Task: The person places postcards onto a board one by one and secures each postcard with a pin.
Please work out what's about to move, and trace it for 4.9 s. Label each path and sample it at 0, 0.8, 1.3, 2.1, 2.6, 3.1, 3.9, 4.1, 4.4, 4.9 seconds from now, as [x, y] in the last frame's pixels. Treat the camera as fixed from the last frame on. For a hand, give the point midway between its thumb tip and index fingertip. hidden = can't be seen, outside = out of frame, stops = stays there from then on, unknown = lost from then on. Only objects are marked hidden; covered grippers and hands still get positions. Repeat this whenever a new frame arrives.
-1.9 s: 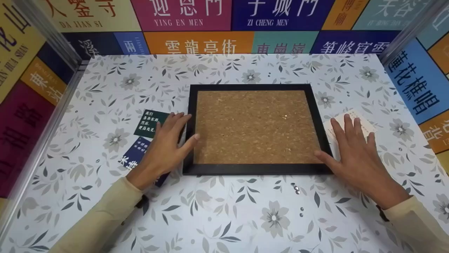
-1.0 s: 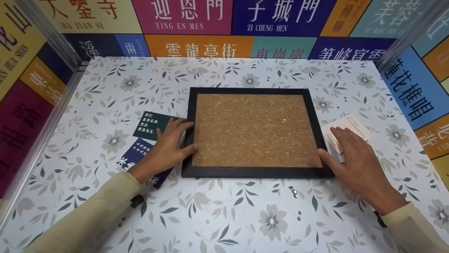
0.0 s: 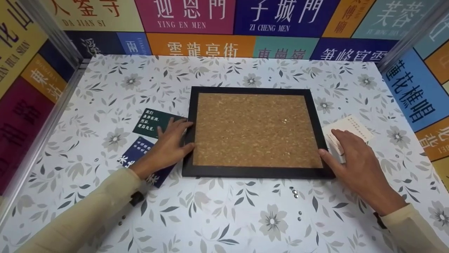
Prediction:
cream postcard: [348, 132] [348, 132] [348, 132] [348, 132] [348, 132] [349, 135] [362, 132] [363, 132] [370, 130] [371, 129]
right hand: [330, 138] [338, 136] [346, 133] [368, 136] [369, 138] [370, 138] [387, 127] [389, 126] [397, 125] [399, 125]

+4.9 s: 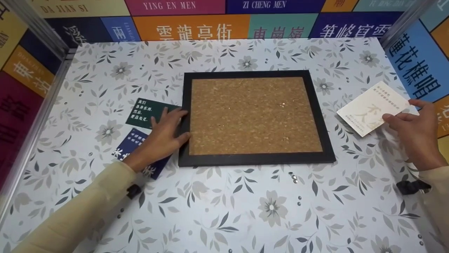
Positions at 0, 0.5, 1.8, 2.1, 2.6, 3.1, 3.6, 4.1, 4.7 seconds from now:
cream postcard: [373, 109] [365, 105] [338, 101] [328, 102] [307, 104] [295, 106] [289, 106] [282, 108] [272, 108]
right hand: [402, 103] [393, 99] [362, 94] [352, 95] [330, 95] [318, 96] [312, 97] [304, 97] [293, 96]

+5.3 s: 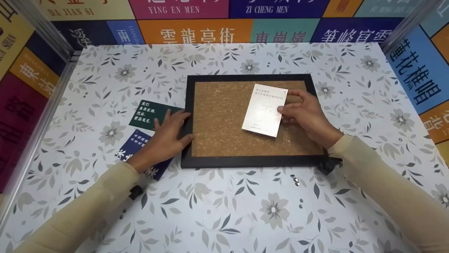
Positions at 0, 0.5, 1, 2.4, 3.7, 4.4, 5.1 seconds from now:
cream postcard: [265, 110] [257, 110] [252, 108] [236, 104] [220, 103] [217, 101] [213, 102]
right hand: [286, 98] [277, 98] [272, 96] [256, 91] [239, 90] [235, 88] [232, 89]

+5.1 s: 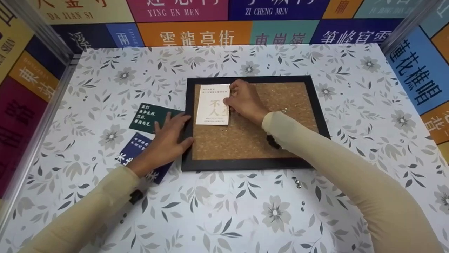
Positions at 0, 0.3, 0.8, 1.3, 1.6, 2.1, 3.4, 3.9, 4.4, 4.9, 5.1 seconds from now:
right hand: [232, 91] [231, 92] [231, 94] [231, 98] [232, 100] [231, 101] [232, 104] [234, 110] [245, 118] [266, 133] [276, 140]

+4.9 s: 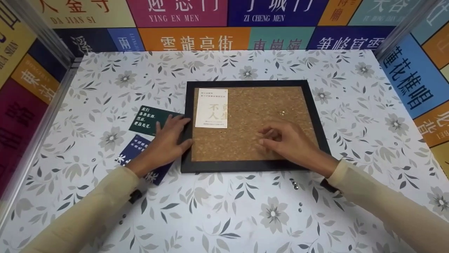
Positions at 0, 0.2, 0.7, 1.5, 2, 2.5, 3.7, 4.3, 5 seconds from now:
left hand: [196, 125] [195, 126] [195, 126] [196, 125] [196, 125] [196, 125] [196, 125] [196, 124] [202, 118]
right hand: [264, 135] [273, 142] [286, 154] [295, 174] [294, 177] [293, 178] [289, 175] stops

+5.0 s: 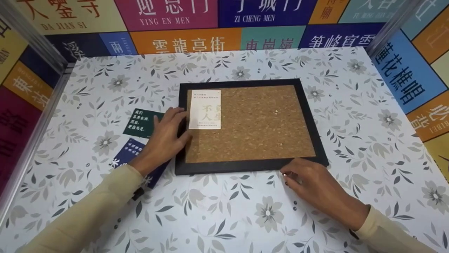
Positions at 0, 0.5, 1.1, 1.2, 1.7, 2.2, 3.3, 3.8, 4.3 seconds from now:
metal thumbtack: [285, 175] [284, 175] [281, 176] [281, 176] [282, 171] [281, 164] [273, 150] [268, 141] [263, 133]
left hand: [195, 119] [204, 119] stops
right hand: [285, 172] [285, 174] [284, 174] [283, 174] [284, 171] [284, 163] [276, 149] [272, 138] [267, 131]

